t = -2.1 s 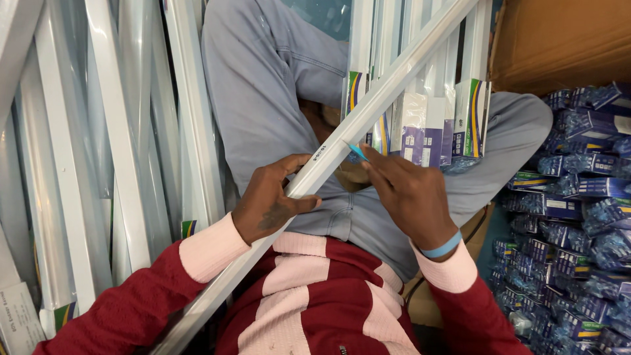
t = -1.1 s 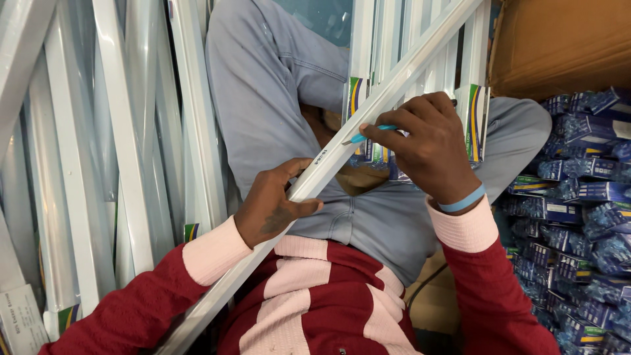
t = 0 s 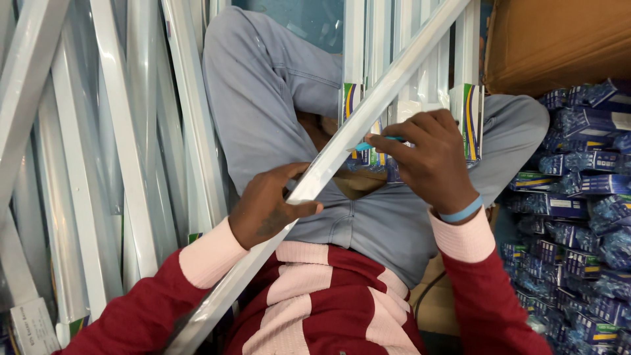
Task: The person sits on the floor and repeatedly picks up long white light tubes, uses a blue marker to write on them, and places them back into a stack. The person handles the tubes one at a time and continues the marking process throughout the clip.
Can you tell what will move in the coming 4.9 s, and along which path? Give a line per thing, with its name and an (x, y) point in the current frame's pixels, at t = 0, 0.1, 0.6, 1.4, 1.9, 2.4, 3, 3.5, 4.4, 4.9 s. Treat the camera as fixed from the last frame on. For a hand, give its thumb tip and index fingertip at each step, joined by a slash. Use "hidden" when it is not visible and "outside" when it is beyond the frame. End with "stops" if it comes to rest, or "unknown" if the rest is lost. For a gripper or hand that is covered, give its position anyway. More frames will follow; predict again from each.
blue marker-like utility knife: (373, 144) (384, 143) (374, 135) (363, 127) (361, 138) (372, 157) (463, 89) (456, 113) (459, 124) (504, 132)
long white wrapped light tube: (335, 153) (334, 152) (347, 137) (346, 131) (339, 141) (311, 111) (448, 8) (439, 39) (441, 51) (488, 78)
long white wrapped light tube: (27, 69) (27, 69) (27, 69) (27, 69) (27, 69) (27, 69) (27, 69) outside outside outside
left hand: (322, 207)/(312, 161) (327, 191)/(312, 147) (328, 152)/(319, 150) (321, 157)/(321, 150) (328, 129)/(322, 111) (324, 143)/(319, 105) outside outside (173, 74)/(157, 43) (113, 53)/(60, 23)
right hand: (390, 143)/(372, 138) (392, 149)/(389, 137) (582, 307)/(557, 292) (337, 135)/(358, 126) (342, 136)/(359, 124) (339, 169)/(360, 126) (418, 123)/(447, 51) (445, 116)/(450, 88) (427, 140)/(452, 124) (478, 171)/(447, 125)

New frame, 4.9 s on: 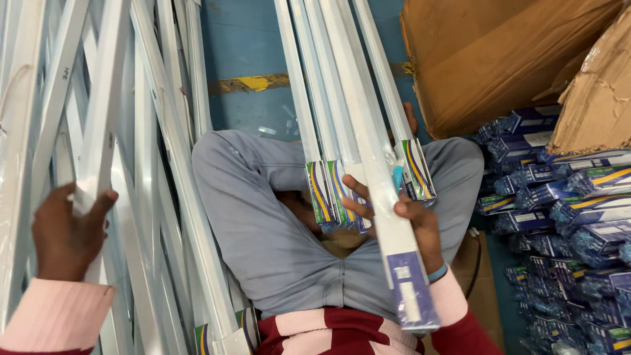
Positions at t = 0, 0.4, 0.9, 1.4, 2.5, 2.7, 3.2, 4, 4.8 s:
blue marker-like utility knife: (398, 179) (302, 247) (294, 279) (335, 177) (350, 180) (327, 186) (328, 192) (334, 165) (390, 170)
long white wrapped light tube: (373, 148) (314, 165) (290, 173) (302, 204) (303, 203) (302, 207) (308, 200) (273, 180) (350, 112)
long white wrapped light tube: (97, 153) (156, 133) (192, 194) (192, 194) (192, 194) (192, 194) (192, 194) (192, 194) (173, 140)
left hand: (118, 196)/(80, 186) (194, 194)/(174, 162) (301, 177)/(295, 161) (288, 261)/(292, 234) (294, 246)/(282, 208) (306, 192)/(296, 175) (299, 173)/(298, 166) (303, 150)/(280, 112) (171, 145)/(155, 150)
right hand: (389, 212)/(363, 184) (293, 267)/(320, 232) (292, 284)/(297, 263) (339, 184)/(334, 175) (346, 183)/(347, 176) (322, 194)/(334, 187) (312, 201)/(333, 185) (326, 167)/(328, 150) (372, 191)/(382, 175)

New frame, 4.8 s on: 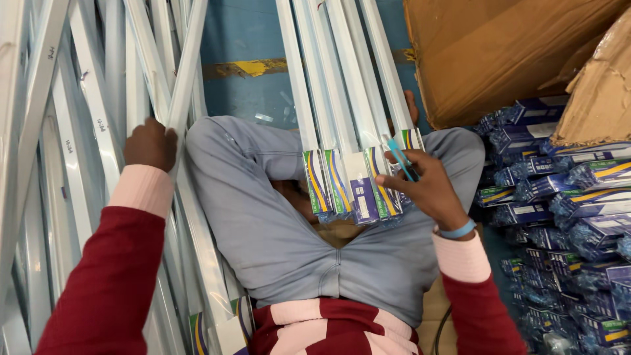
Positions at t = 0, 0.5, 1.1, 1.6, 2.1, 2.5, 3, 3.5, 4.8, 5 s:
blue marker-like utility knife: (399, 160) (408, 166) (316, 207) (292, 270) (306, 236) (315, 202) (318, 198) (322, 196) (314, 202) (306, 223)
long white wrapped light tube: (359, 99) (362, 132) stops
long white wrapped light tube: (175, 123) (166, 168) (247, 227) (214, 260) (235, 252) (257, 236) (266, 233) (265, 234) (283, 213) (273, 215)
left hand: (174, 128)/(157, 133) (176, 161)/(179, 163) (257, 208)/(271, 194) (252, 187)/(268, 183) (262, 183)/(281, 186) (274, 254)/(269, 231) (267, 233)/(265, 234) (266, 233)/(268, 224) (239, 203)/(253, 205) (286, 218)/(290, 212)
right hand: (379, 181)/(390, 165) (381, 178)/(385, 167) (313, 220)/(298, 212) (282, 267)/(273, 282) (288, 233)/(289, 232) (275, 219)/(307, 216) (277, 216)/(311, 215) (283, 215)/(312, 210) (275, 226)/(292, 204) (283, 230)/(297, 229)

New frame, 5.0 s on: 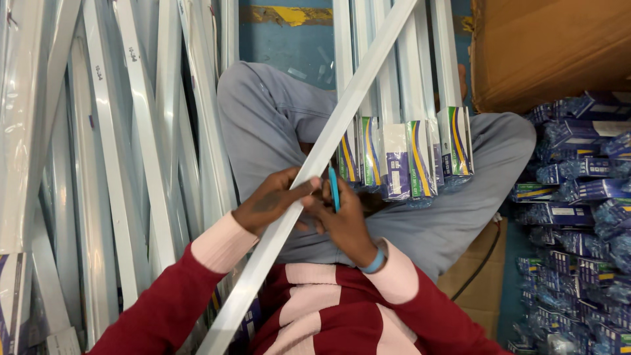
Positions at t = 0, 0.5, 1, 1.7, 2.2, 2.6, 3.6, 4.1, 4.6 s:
blue marker-like utility knife: (334, 187) (355, 196) (326, 191) (341, 169) (328, 176) (328, 173) (331, 177) (349, 156) (350, 170)
long white wrapped light tube: (312, 173) (306, 178) (301, 177) (302, 177) (301, 178) (300, 178) (301, 178) (301, 169) (315, 157)
left hand: (315, 179)/(317, 174) (301, 210)/(295, 177) (302, 210)/(302, 183) (302, 211)/(301, 185) (302, 210)/(302, 186) (301, 212)/(301, 186) (303, 212)/(300, 189) (305, 196)/(296, 160) (311, 160)/(308, 154)
right hand: (310, 192)/(323, 193) (351, 201)/(348, 182) (332, 200)/(329, 182) (347, 181)/(344, 162) (339, 180)/(321, 168) (339, 176)/(322, 165) (342, 181)/(327, 169) (359, 161)/(352, 149) (348, 175)/(355, 160)

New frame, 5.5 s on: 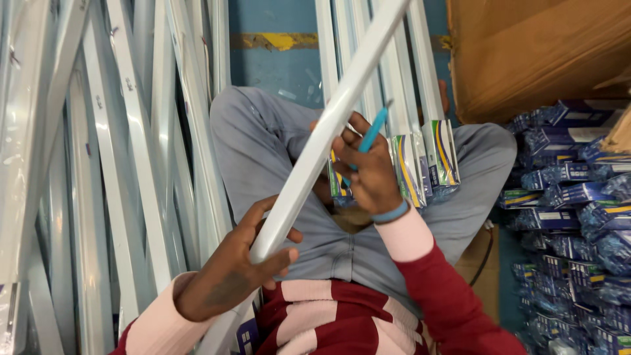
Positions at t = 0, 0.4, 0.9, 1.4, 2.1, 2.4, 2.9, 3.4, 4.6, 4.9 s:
blue marker-like utility knife: (371, 135) (329, 202) (337, 181) (395, 120) (367, 163) (342, 166) (336, 191) (364, 204) (345, 223) (343, 213)
long white wrapped light tube: (306, 173) (289, 151) (305, 145) (350, 89) (340, 97) (335, 79) (336, 88) (329, 118) stops
long white wrapped light tube: (201, 148) (201, 148) (201, 148) (201, 148) (201, 148) (201, 148) (201, 148) (198, 125) (313, 210) (313, 209)
left hand: (294, 253)/(286, 203) (297, 193)/(272, 143) (312, 51)/(300, 35) (354, 102)/(356, 83) (341, 95)/(344, 83) (342, 88)/(336, 80) (294, 90)/(289, 78) (213, 81)/(194, 73) (307, 240)/(316, 207) (308, 240)/(314, 206)
right hand: (334, 139)/(330, 110) (308, 202)/(295, 202) (296, 201)/(310, 147) (356, 125)/(359, 98) (333, 172)/(349, 132) (324, 177)/(346, 140) (332, 198)/(340, 174) (344, 200)/(347, 185) (348, 229)/(344, 219) (350, 215)/(339, 209)

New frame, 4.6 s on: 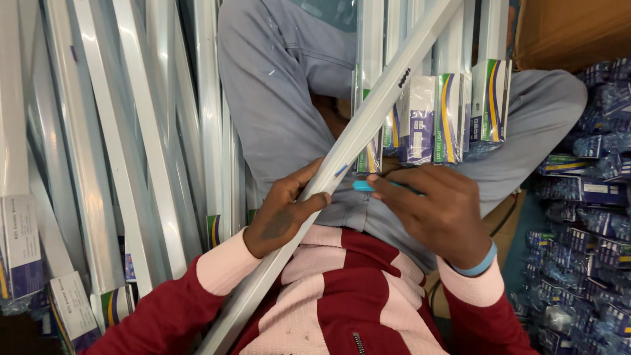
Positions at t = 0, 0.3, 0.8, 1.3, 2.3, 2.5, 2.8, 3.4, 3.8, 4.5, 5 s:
blue marker-like utility knife: (375, 186) (373, 175) (392, 148) (358, 158) (362, 149) (368, 149) (361, 151) (363, 145) (360, 145) (367, 146) (366, 146)
long white wrapped light tube: (337, 166) (339, 165) (362, 167) (364, 167) (353, 178) (354, 175) (347, 178) (351, 174) (352, 181) (355, 181) (366, 172)
left hand: (325, 198)/(339, 160) (326, 198)/(336, 159) (341, 181)/(338, 166) (318, 173)/(318, 166) (328, 166)/(326, 160) (322, 153)/(323, 157) (322, 145)/(326, 157) (321, 147)/(324, 149) (320, 166)/(322, 158) (321, 163)/(323, 154) (331, 155)/(329, 158)
right hand: (376, 194)/(374, 182) (381, 177)/(370, 170) (382, 154)/(389, 142) (341, 165)/(375, 135) (341, 162)/(360, 132) (340, 161)/(363, 132) (341, 162)/(358, 133) (342, 158)/(363, 132) (344, 157)/(362, 130) stops

